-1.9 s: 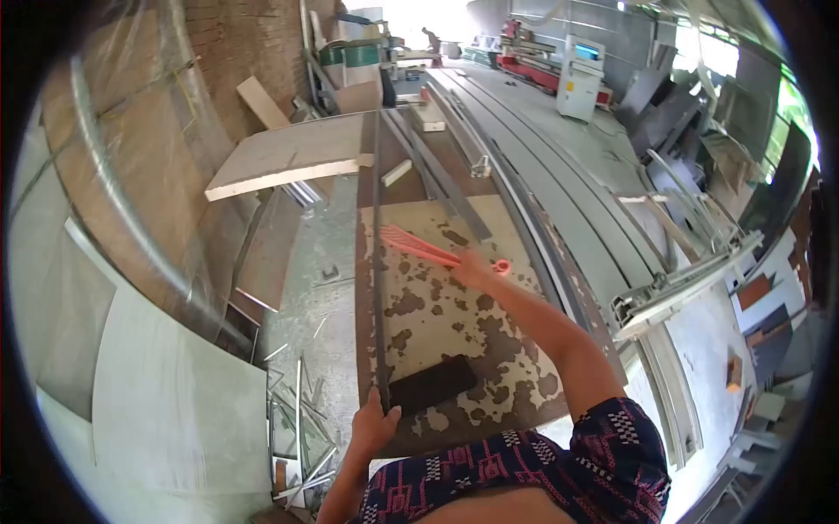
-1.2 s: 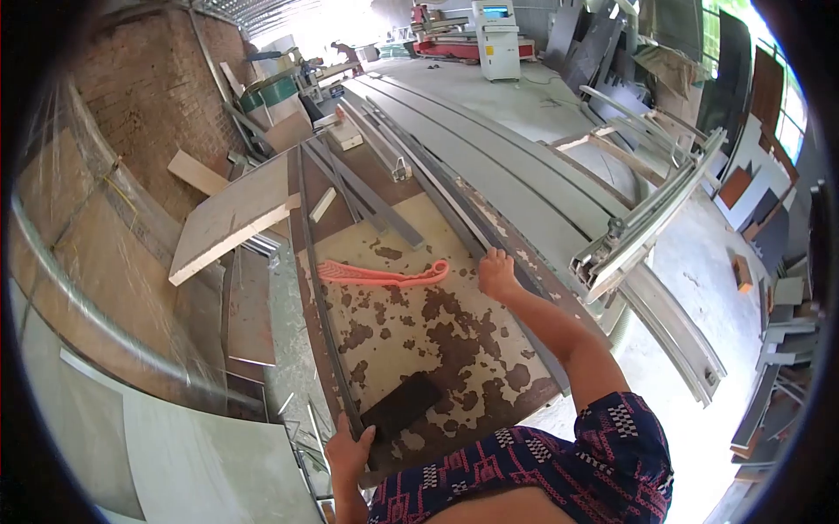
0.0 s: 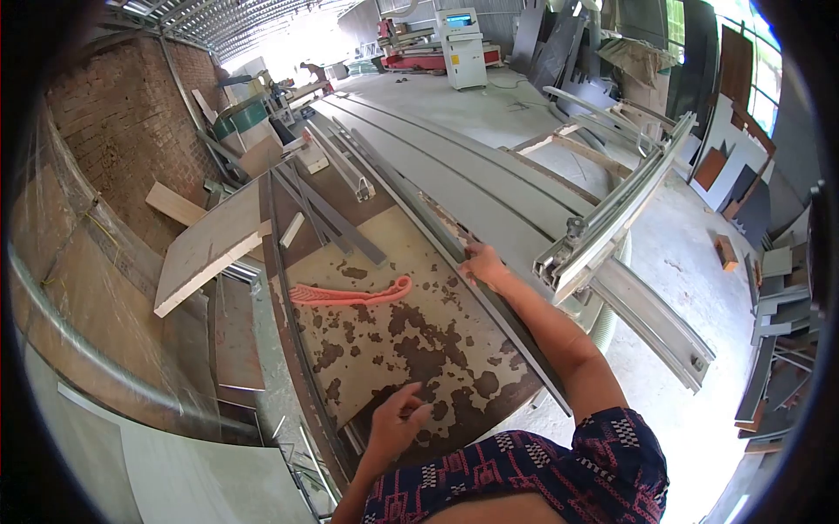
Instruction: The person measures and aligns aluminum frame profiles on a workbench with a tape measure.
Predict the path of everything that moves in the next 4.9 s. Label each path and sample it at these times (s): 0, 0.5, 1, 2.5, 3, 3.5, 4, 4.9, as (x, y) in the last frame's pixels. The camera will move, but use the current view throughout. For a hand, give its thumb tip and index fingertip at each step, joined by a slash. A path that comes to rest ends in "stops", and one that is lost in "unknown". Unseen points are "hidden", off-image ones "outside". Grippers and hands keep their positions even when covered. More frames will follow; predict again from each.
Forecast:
shorter grey profile strip: (452, 246) (498, 194) (555, 218) (582, 277) (580, 273) (576, 261) (591, 260) (609, 255)
left hand: (426, 409)/(415, 386) (485, 392)/(465, 351) (432, 384)/(420, 364) (430, 411)/(425, 395) (438, 402)/(435, 385) (430, 376)/(429, 362) (453, 378)/(453, 362) (475, 382)/(478, 363)
right hand: (460, 268)/(462, 258) (486, 178)/(502, 165) (530, 226)/(548, 218) (553, 288)/(570, 287) (550, 288)/(565, 289) (557, 276)/(581, 262) (568, 271)/(582, 267) (586, 263)/(595, 256)

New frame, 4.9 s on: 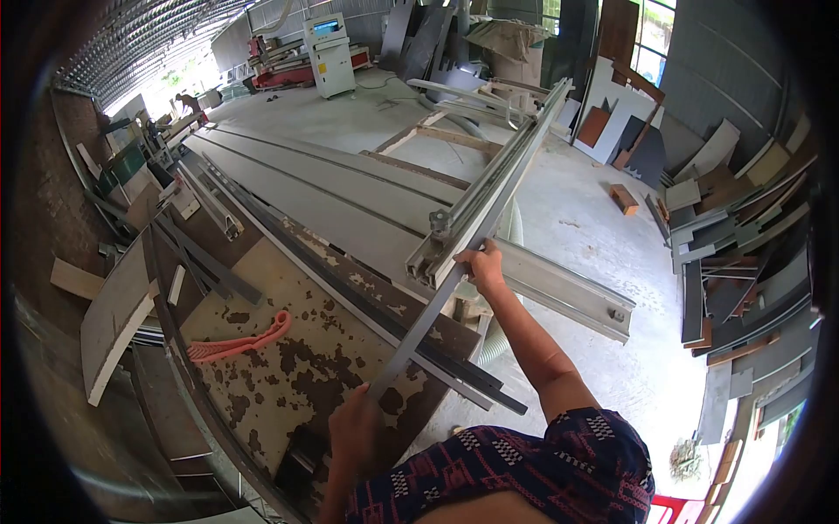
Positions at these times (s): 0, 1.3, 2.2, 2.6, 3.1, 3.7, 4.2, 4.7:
shorter grey profile strip: (476, 245) (462, 231) (473, 216) (474, 219) (478, 225) (440, 209) (213, 274) (159, 344)
left hand: (371, 407)/(368, 387) (349, 384)/(346, 370) (366, 357)/(363, 346) (376, 341)/(373, 332) (399, 354)/(389, 338) (403, 397)/(389, 379) (310, 427)/(302, 422) (236, 420)/(233, 422)
right hand: (459, 255)/(469, 245) (438, 251)/(468, 230) (448, 236)/(474, 223) (453, 240)/(469, 220) (474, 227)/(476, 229) (436, 219)/(441, 206) (323, 333)/(316, 307) (392, 367)/(389, 349)

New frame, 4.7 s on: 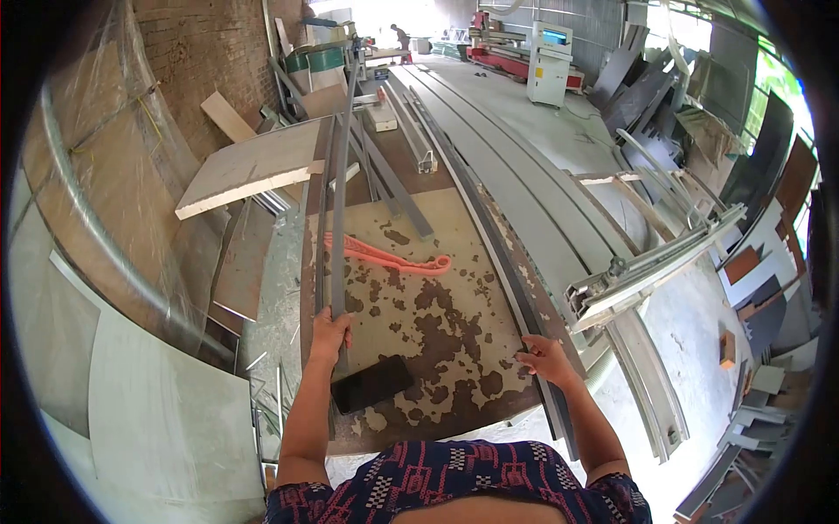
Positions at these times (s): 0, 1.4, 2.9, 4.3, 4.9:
shorter grey profile strip: (340, 210) (342, 211) (367, 213) stops
long dark grey profile strip: (501, 255) (501, 255) (547, 284) (434, 190) (537, 263)
left hand: (351, 315)/(346, 315) (346, 298)/(330, 280) (553, 261)/(544, 266) (405, 286)/(411, 258) (382, 419)/(395, 386)
right hand: (519, 357)/(524, 342) (551, 365)/(558, 347) (612, 408)/(587, 402) (549, 265)/(539, 255) (615, 183)/(594, 186)

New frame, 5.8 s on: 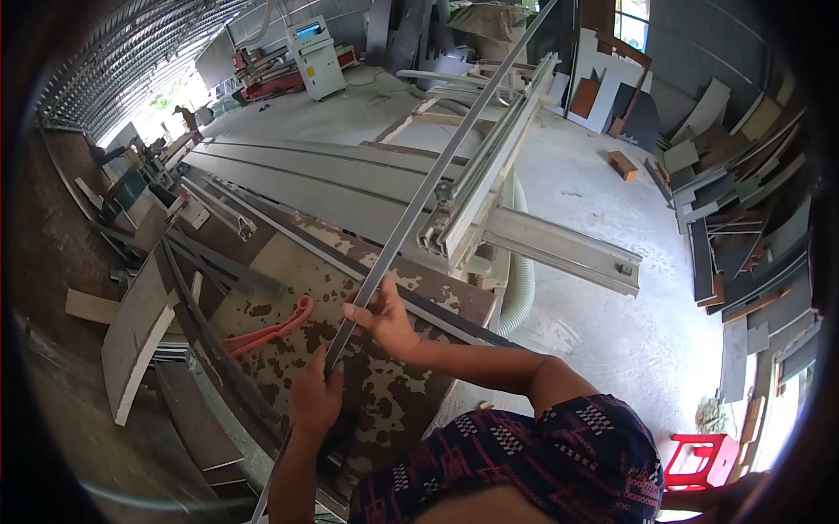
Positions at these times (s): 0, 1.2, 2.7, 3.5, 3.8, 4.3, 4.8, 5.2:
long dark grey profile strip: (381, 266) (417, 306) (394, 309) (396, 305) (395, 305) (400, 300) stops
left hand: (347, 371)/(323, 346) (310, 475)/(305, 462) (286, 485)/(282, 478) (294, 478)/(288, 470) (298, 476)/(289, 468) (306, 463)/(295, 456) (316, 449)/(305, 444) (328, 438)/(317, 427)
right hand: (348, 306)/(359, 285) (438, 271)/(465, 246) (400, 299)/(433, 268) (408, 291)/(435, 260) (411, 280)/(440, 253) (418, 271)/(442, 244) (430, 255)/(452, 229) (440, 238)/(460, 215)

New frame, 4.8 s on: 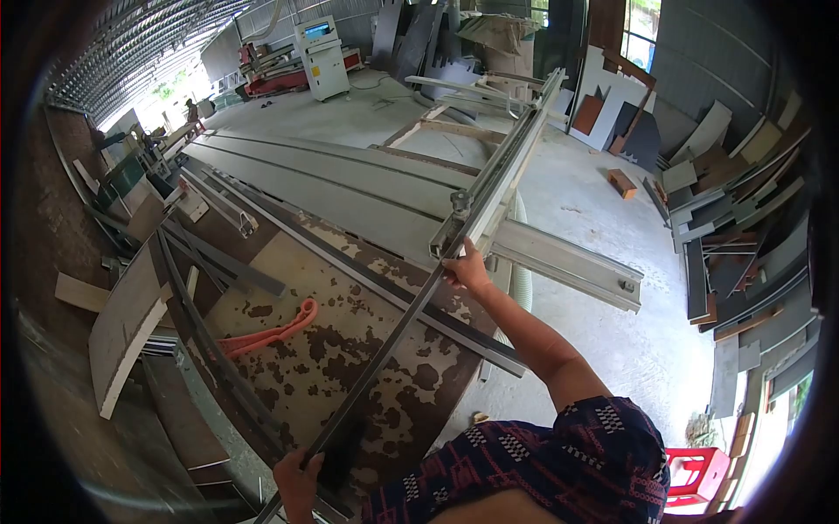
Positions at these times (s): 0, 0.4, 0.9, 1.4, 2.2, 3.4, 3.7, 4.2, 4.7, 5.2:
long dark grey profile strip: (419, 304) (421, 304) (426, 301) (422, 305) (411, 320) (430, 314) (434, 313) (416, 314) stops
left hand: (322, 460)/(309, 454) (337, 449)/(324, 438) (357, 422)/(347, 410) (374, 392)/(363, 382) (328, 476)/(304, 461) (360, 445)/(349, 439) (371, 432)/(360, 424) (357, 417)/(343, 412) (360, 410)/(347, 404) (363, 415)/(343, 406)
right hand: (445, 263)/(466, 239) (456, 247)/(475, 225) (450, 266)/(470, 242) (435, 276)/(470, 246) (437, 274)/(467, 243) (457, 250)/(482, 225) (460, 251)/(481, 228) (453, 251)/(477, 223) (441, 266)/(467, 240) (441, 268)/(468, 237)

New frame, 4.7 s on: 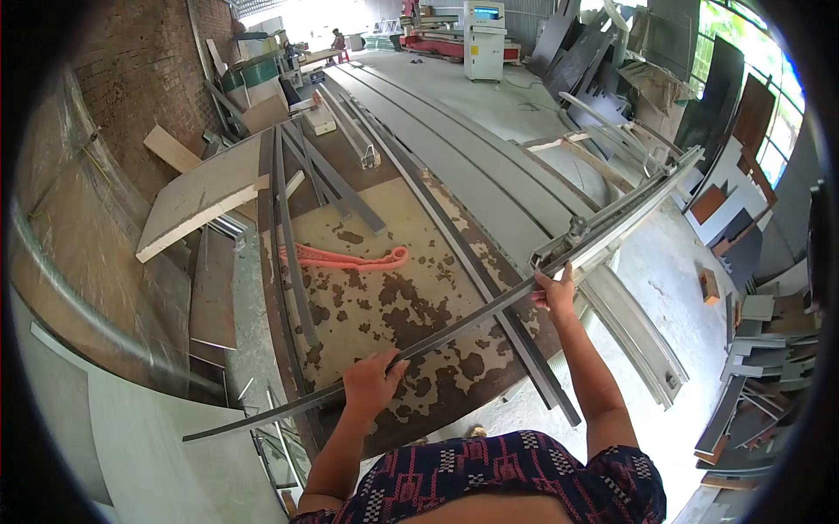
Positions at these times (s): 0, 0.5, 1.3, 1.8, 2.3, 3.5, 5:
long dark grey profile strip: (492, 309) (495, 307) (527, 289) (526, 291) (535, 297) (547, 283) (559, 276)
left hand: (405, 365)/(395, 354) (404, 371)/(389, 354) (317, 408)/(308, 403) (331, 407)/(316, 402) (377, 404)/(358, 403) (422, 365)/(401, 367) (350, 404)/(334, 404)
right hand: (538, 276)/(569, 264) (538, 277)/(571, 263) (553, 266)/(585, 253) (557, 264)/(586, 254) (563, 269)/(591, 258) (562, 265)/(593, 256) (580, 253)/(607, 240)

